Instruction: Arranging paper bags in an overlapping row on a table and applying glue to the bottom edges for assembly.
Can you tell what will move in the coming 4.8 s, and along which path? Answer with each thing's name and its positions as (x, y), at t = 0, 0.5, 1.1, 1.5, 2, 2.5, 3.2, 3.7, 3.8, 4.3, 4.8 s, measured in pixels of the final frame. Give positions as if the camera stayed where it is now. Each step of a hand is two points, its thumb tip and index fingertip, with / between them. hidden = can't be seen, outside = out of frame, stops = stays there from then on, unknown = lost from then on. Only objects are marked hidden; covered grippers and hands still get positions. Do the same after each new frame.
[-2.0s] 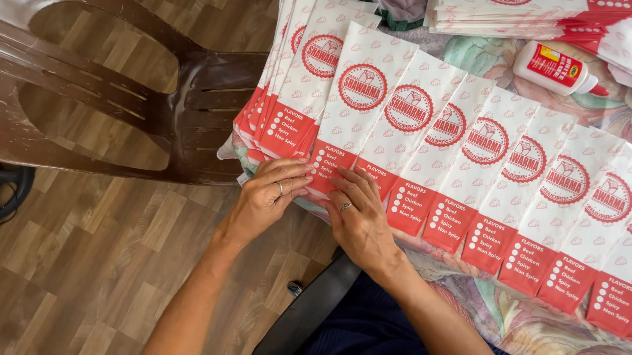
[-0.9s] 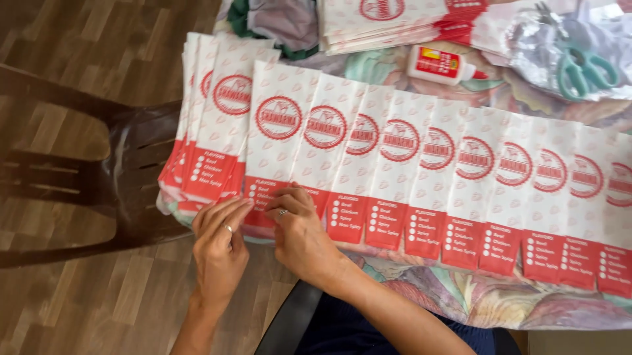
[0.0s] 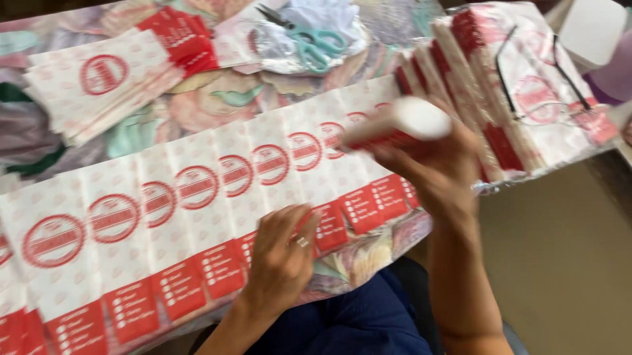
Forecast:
white glue bottle with red cap: (397, 126) (505, 210) (482, 205) (485, 205) (463, 212) (467, 209) (445, 217) (462, 216) (457, 218) (450, 217) (449, 223)
left hand: (306, 227)/(316, 214) (416, 197)/(416, 198) (411, 212)/(416, 193) (423, 213)/(417, 193) (405, 199)/(415, 192) (405, 200)/(411, 194) (387, 225)/(391, 203) (391, 219)/(391, 202) (390, 218)/(391, 201) (387, 206)/(392, 202) (372, 215)/(372, 206)
right hand: (371, 152)/(395, 104) (498, 214)/(520, 207) (469, 211)/(491, 201) (474, 210)/(494, 203) (453, 217)/(474, 209) (458, 216)/(477, 206) (434, 225)/(453, 214) (452, 222)/(473, 213) (447, 225)/(467, 214) (442, 225)/(460, 213) (441, 229)/(460, 218)

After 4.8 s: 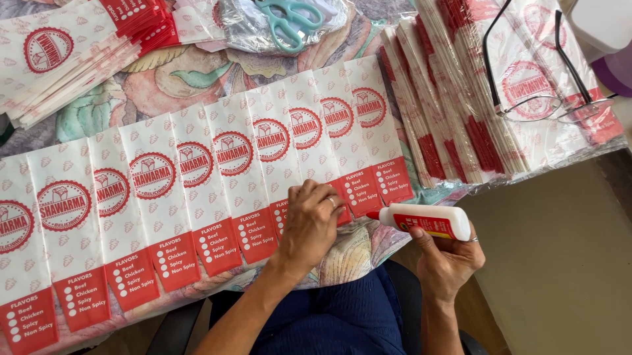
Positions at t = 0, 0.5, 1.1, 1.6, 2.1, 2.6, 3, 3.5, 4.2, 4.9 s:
white glue bottle with red cap: (424, 221) (367, 230) (386, 227) (410, 222) (353, 235) (352, 232) (341, 237) (368, 229) (292, 251) (299, 248)
left hand: (344, 208)/(344, 199) (328, 230)/(334, 207) (330, 218)/(336, 208) (317, 217)/(330, 205) (293, 246)/(291, 225) (296, 243)/(290, 224) (288, 233)/(290, 225) (275, 230)/(285, 217) (246, 265)/(250, 241) (245, 253)/(252, 238)
right hand: (413, 228)/(436, 216) (357, 242)/(379, 229) (375, 237)/(396, 222) (401, 229)/(421, 216) (342, 246)/(361, 232) (342, 246)/(360, 222) (331, 247)/(351, 228) (362, 239)/(380, 220) (285, 265)/(303, 248) (293, 261)/(310, 241)

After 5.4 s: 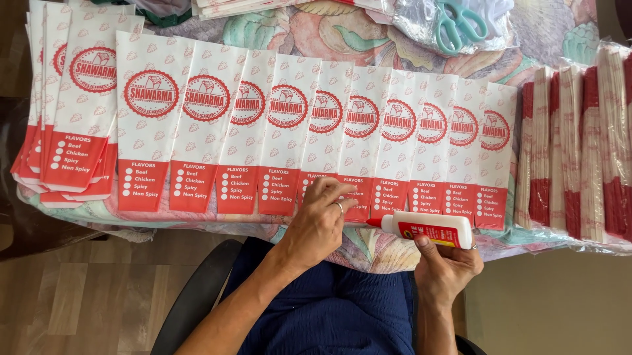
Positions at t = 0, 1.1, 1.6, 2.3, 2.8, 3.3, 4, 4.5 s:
white glue bottle with red cap: (426, 229) (382, 220) (365, 217) (330, 208) (344, 207) (310, 203) (291, 197) (288, 198)
left hand: (345, 204)/(353, 195) (309, 212)/(312, 197) (295, 209)/(312, 197) (267, 221)/(273, 201) (267, 214)/(272, 200) (257, 206)/(273, 200) (227, 211)/(227, 196) (222, 216)/(226, 196)
right hand: (418, 237)/(437, 224) (373, 231)/(394, 220) (355, 228)/(376, 216) (327, 225)/(345, 205) (335, 224)/(355, 201) (308, 220)/(326, 198) (285, 216)/(303, 188) (279, 217)/(294, 190)

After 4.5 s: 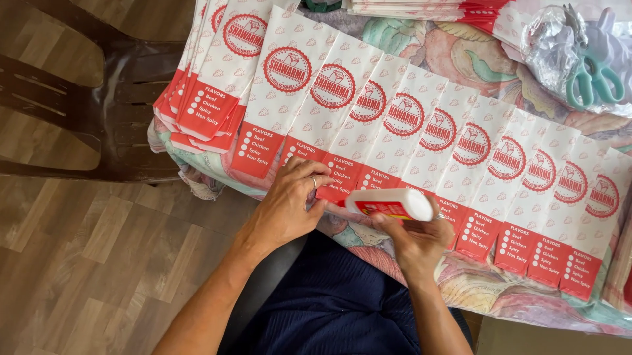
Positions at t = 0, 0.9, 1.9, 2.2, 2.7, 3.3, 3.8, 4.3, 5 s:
white glue bottle with red cap: (387, 204) (405, 208) (356, 182) (349, 182) (360, 186) (310, 161) (293, 158) (302, 161) (272, 151)
left hand: (321, 203)/(331, 186) (314, 190)/(331, 182) (285, 185)/(290, 169) (287, 181)/(292, 167) (275, 179)/(292, 169) (245, 171)/(247, 151) (241, 180)/(245, 153) (246, 173)/(250, 152) (231, 167)/(248, 151)
right hand: (371, 220)/(396, 198) (389, 220)/(417, 199) (350, 198)/(370, 177) (344, 197)/(365, 177) (350, 200)/(372, 179) (301, 177)/(322, 153) (287, 174)/(303, 151) (298, 178)/(316, 156) (269, 170)/(287, 145)

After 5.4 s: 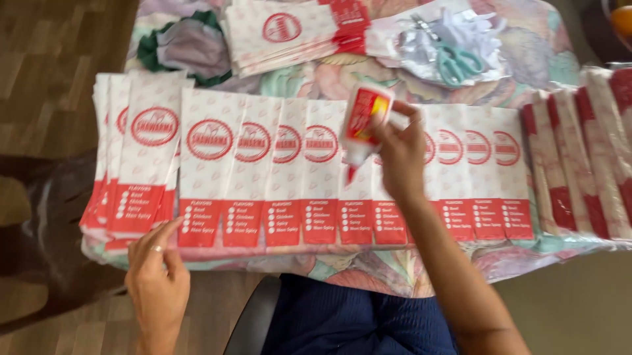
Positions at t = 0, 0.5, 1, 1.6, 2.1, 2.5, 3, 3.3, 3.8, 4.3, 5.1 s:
white glue bottle with red cap: (364, 122) (354, 73) (366, 74) stops
red and white shawarma paper bag: (482, 174) (482, 174) (482, 174) (482, 174) (482, 174) (482, 174) (482, 174) (482, 174) (498, 174) (499, 177) (492, 177)
left hand: (162, 248)/(177, 222) (270, 224)/(281, 211) (494, 246)/(490, 239) (526, 241)/(534, 235) (521, 238)/(519, 236) (512, 235)/(511, 234) (509, 236)/(518, 228) (527, 235)/(522, 221) (504, 244)/(516, 236) (494, 246)/(492, 245) (481, 239)/(485, 233)
right hand: (371, 120)/(382, 111) (358, 63)/(347, 54) (573, 223)/(579, 217) (563, 243)/(557, 236) (561, 237)/(554, 234) (553, 231)/(556, 233) (547, 229)/(551, 229) (550, 231)/(551, 231) (554, 242)/(550, 234) (537, 243)/(527, 241) (513, 231)/(526, 230)

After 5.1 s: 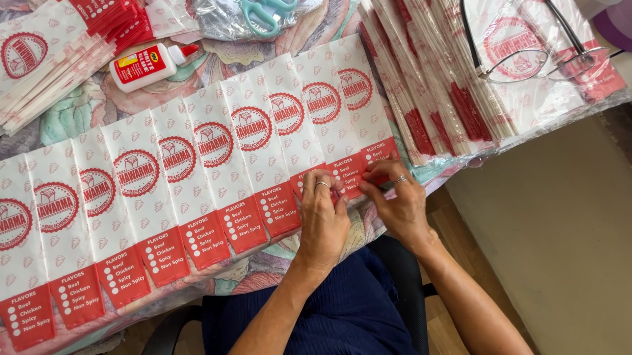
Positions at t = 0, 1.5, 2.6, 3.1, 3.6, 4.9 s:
red and white shawarma paper bag: (223, 172) (223, 172) (223, 172) (223, 172) (223, 172) (242, 161)
left hand: (345, 197)/(339, 194) (311, 217)/(310, 217) (308, 209)/(306, 206) (273, 239)/(268, 231) (272, 237)/(269, 234) (294, 215)/(275, 209)
right hand: (357, 184)/(368, 179) (333, 206)/(327, 207) (322, 199)/(319, 196) (291, 232)/(284, 226) (290, 230)/(286, 234) (305, 212)/(299, 205)

